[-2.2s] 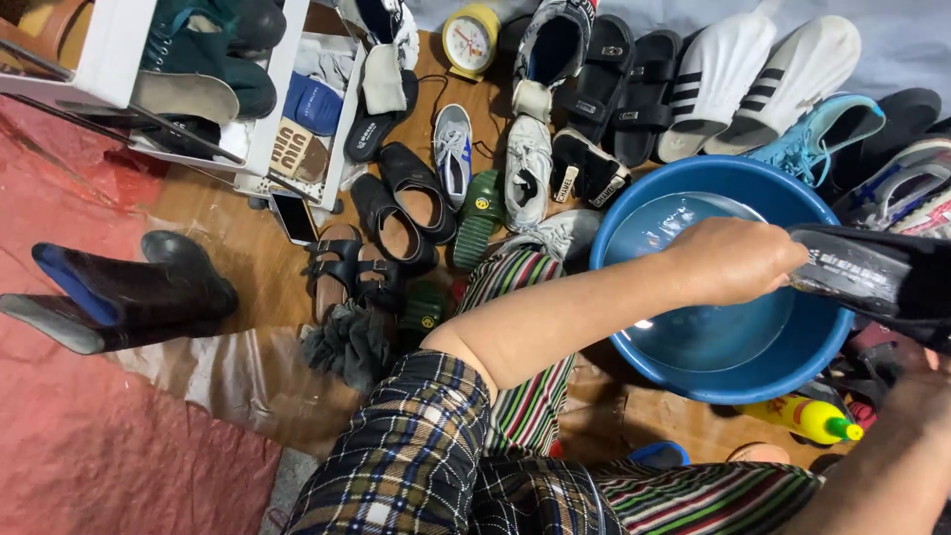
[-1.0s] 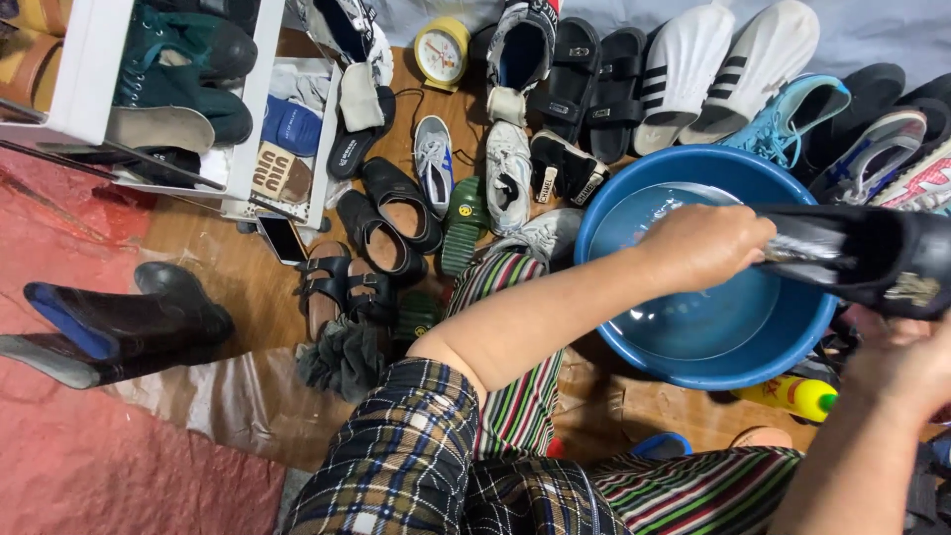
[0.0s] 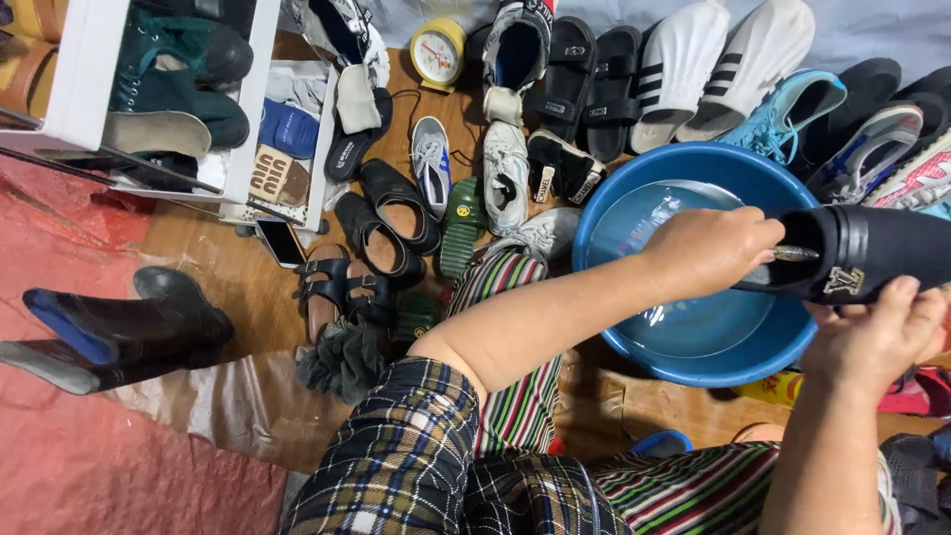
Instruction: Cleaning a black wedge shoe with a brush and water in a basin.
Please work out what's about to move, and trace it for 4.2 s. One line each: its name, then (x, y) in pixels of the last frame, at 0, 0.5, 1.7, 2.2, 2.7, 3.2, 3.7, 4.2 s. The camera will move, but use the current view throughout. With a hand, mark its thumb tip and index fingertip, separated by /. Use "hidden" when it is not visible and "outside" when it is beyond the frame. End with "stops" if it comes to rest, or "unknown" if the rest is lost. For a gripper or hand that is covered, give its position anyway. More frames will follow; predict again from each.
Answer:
black wedge shoe with gold emblem: (847, 254) (943, 266) (932, 267) (872, 257) (943, 272) (886, 255) outside outside
dark toothbrush: (795, 254) (738, 223) (738, 218) (758, 256) (727, 221) (753, 233) (669, 241) hidden
left hand: (761, 255)/(755, 244) (707, 223)/(699, 219) (707, 221)/(696, 217) (726, 252)/(715, 251) (691, 220)/(683, 217) (724, 231)/(708, 229) (644, 233)/(633, 233) (604, 299)/(596, 298)
right hand: (909, 285)/(917, 275) outside outside outside outside outside outside outside

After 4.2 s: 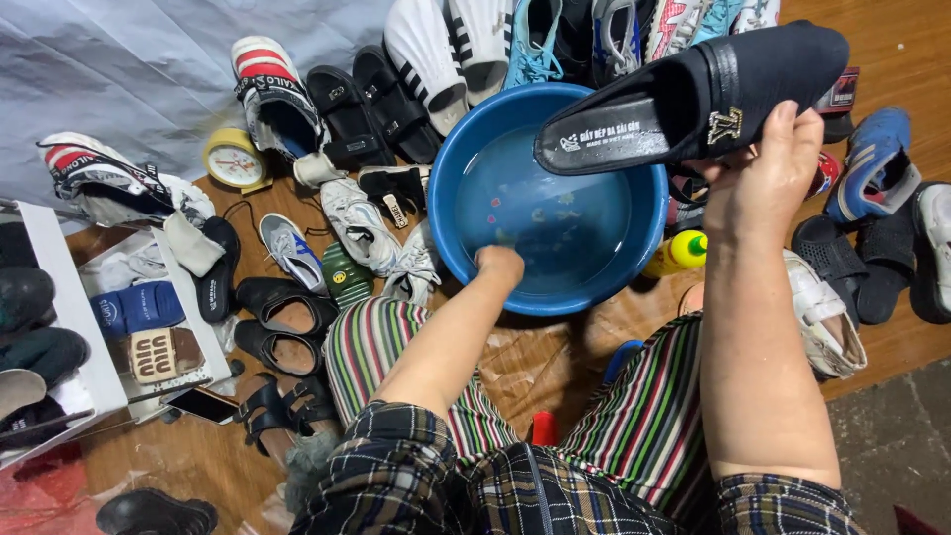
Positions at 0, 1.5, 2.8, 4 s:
dark toothbrush: hidden (498, 191) (527, 242) (504, 234)
left hand: (508, 266)/(503, 269) (468, 207)/(464, 212) (491, 244)/(477, 255) (463, 232)/(469, 233)
right hand: (794, 105)/(777, 96) (808, 102)/(798, 88) (803, 102)/(789, 98) (804, 106)/(796, 101)

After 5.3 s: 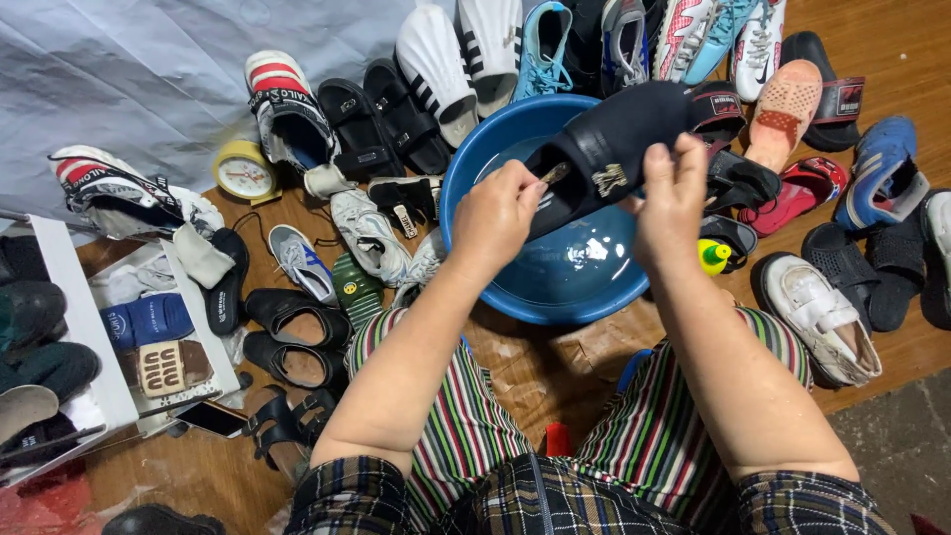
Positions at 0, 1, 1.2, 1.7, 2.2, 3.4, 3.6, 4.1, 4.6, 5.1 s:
black wedge shoe with gold emblem: (602, 152) (649, 141) (669, 126) (668, 122) (660, 124) (625, 152) (599, 167) (605, 166) (597, 161) (593, 156)
dark toothbrush: (554, 174) (542, 211) (521, 192) (548, 190) (568, 184) (577, 206) (566, 200) stops
left hand: (539, 187)/(531, 194) (519, 216)/(508, 221) (498, 201)/(486, 210) (527, 198)/(513, 212) (548, 199)/(534, 210) (557, 214)/(544, 221) (547, 203)/(537, 211) (561, 197)/(547, 204) (563, 200)/(555, 211) (559, 199)/(553, 217)
right hand: (662, 146)/(665, 139) (749, 125)/(732, 118) (765, 120)/(760, 109) (764, 121)/(757, 106) (757, 126)/(742, 123) (719, 130)/(710, 128) (671, 145)/(662, 139) (674, 139)/(658, 128) (661, 136)/(651, 118) (655, 146)/(661, 122)

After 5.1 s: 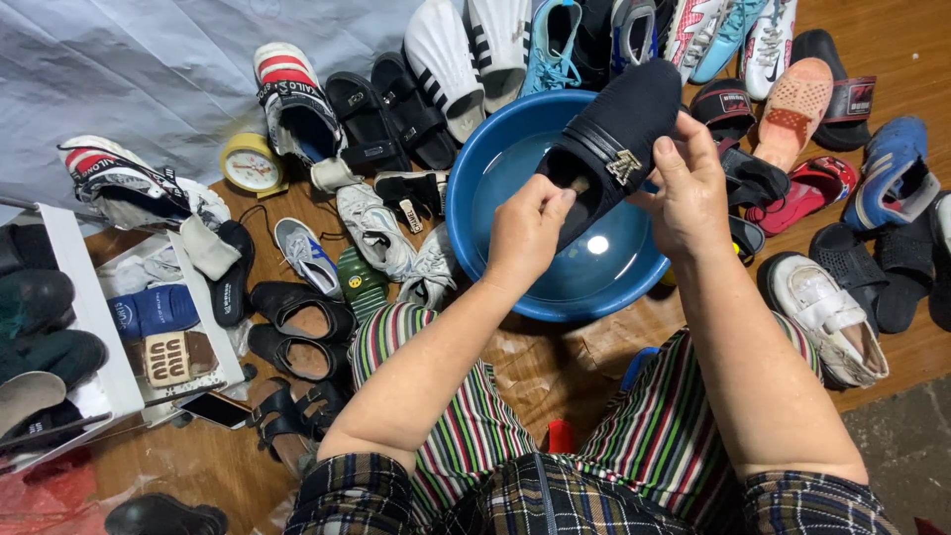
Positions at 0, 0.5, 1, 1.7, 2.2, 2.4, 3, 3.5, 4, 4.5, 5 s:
black wedge shoe with gold emblem: (603, 149) (602, 161) (587, 166) (604, 159) (695, 119) (725, 103) (735, 101) (737, 98) (735, 106) (746, 100) (696, 109)
dark toothbrush: (576, 186) (567, 182) (547, 175) (555, 165) (529, 192) (527, 192) (521, 203) (527, 222) (531, 236) (502, 167) (552, 183)
left hand: (568, 192)/(561, 210) (562, 186)/(552, 200) (548, 173)/(537, 192) (538, 180)/(532, 200) (508, 199)/(494, 214) (503, 200)/(492, 212) (494, 208)/(479, 223) (527, 246)/(524, 251) (514, 226)/(509, 235) (464, 179)/(462, 181) (525, 189)/(509, 202)
right hand: (668, 138)/(674, 114) (662, 142)/(668, 115) (636, 147)/(642, 121) (677, 137)/(690, 116) (772, 121)/(792, 93) (815, 111)/(826, 89) (822, 111)/(838, 85) (830, 104)/(828, 79) (826, 116)/(832, 86) (841, 113)/(843, 87) (784, 113)/(788, 87)

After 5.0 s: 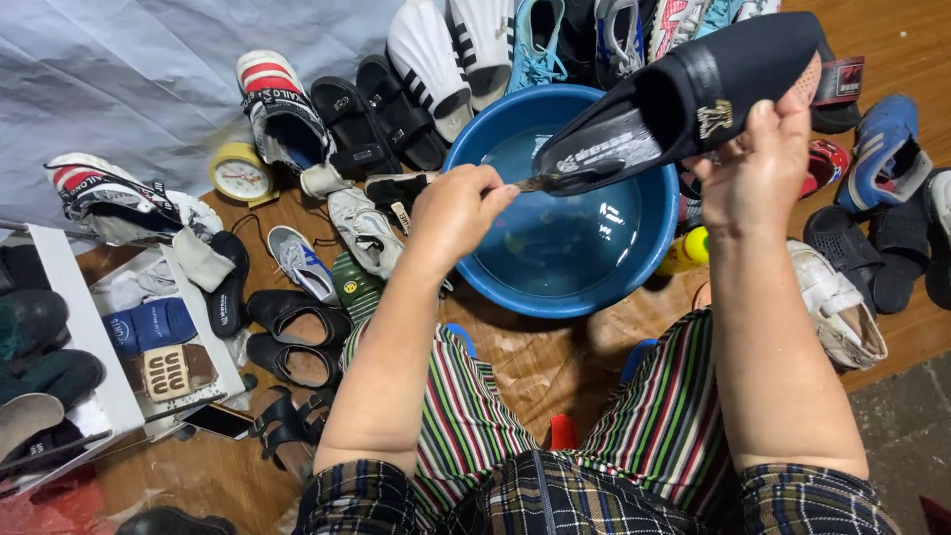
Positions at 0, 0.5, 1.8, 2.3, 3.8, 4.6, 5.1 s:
black wedge shoe with gold emblem: (679, 103) (703, 94) (561, 143) (557, 149) (675, 110) stops
dark toothbrush: (538, 183) (512, 184) (537, 162) (526, 152) (503, 190) (522, 191) (507, 209)
left hand: (511, 190)/(496, 203) (482, 194)/(463, 207) (532, 168)/(514, 183) (522, 155)/(501, 178) (478, 197)/(458, 213) (499, 194)/(481, 215) (478, 210)/(459, 227)
right hand: (765, 103)/(769, 77) (791, 102)/(797, 74) (629, 147)/(637, 122) (620, 147)/(633, 125) (753, 122)/(775, 88) (753, 117)/(781, 70) (754, 118)/(785, 69)

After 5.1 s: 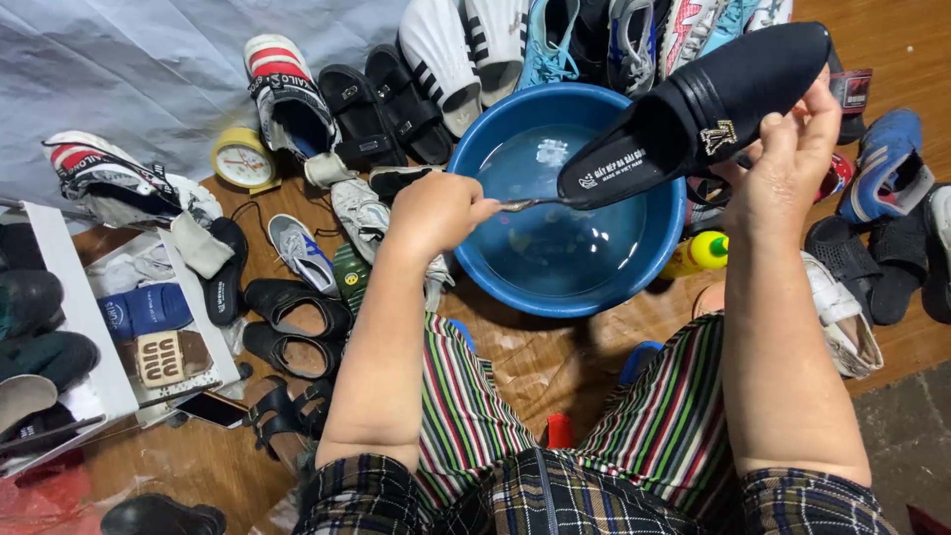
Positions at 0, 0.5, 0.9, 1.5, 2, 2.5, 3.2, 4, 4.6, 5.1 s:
black wedge shoe with gold emblem: (694, 116) (677, 124) (701, 115) (640, 140) (581, 155) (583, 163) (548, 128) (525, 138) (541, 142) (548, 142)
dark toothbrush: (519, 205) (551, 192) (524, 208) (595, 157) (555, 125) (590, 140) (616, 245) (630, 165) (616, 158) (649, 121)
left hand: (490, 204)/(469, 222) (526, 195)/(509, 207) (496, 209)/(476, 223) (602, 199)/(601, 183) (573, 178)/(577, 164) (586, 201)/(596, 190) (534, 136)/(513, 153) (496, 123)/(503, 118) (522, 131)/(511, 146) (555, 145)/(546, 132)
right hand: (772, 122)/(805, 73) (757, 122)/(781, 83) (782, 116)/(816, 69) (702, 141)/(728, 92) (633, 152)/(668, 117) (574, 175)/(592, 163) (632, 251)/(630, 255) (658, 192)/(641, 158) (651, 179)/(630, 152) (680, 156)/(663, 123)

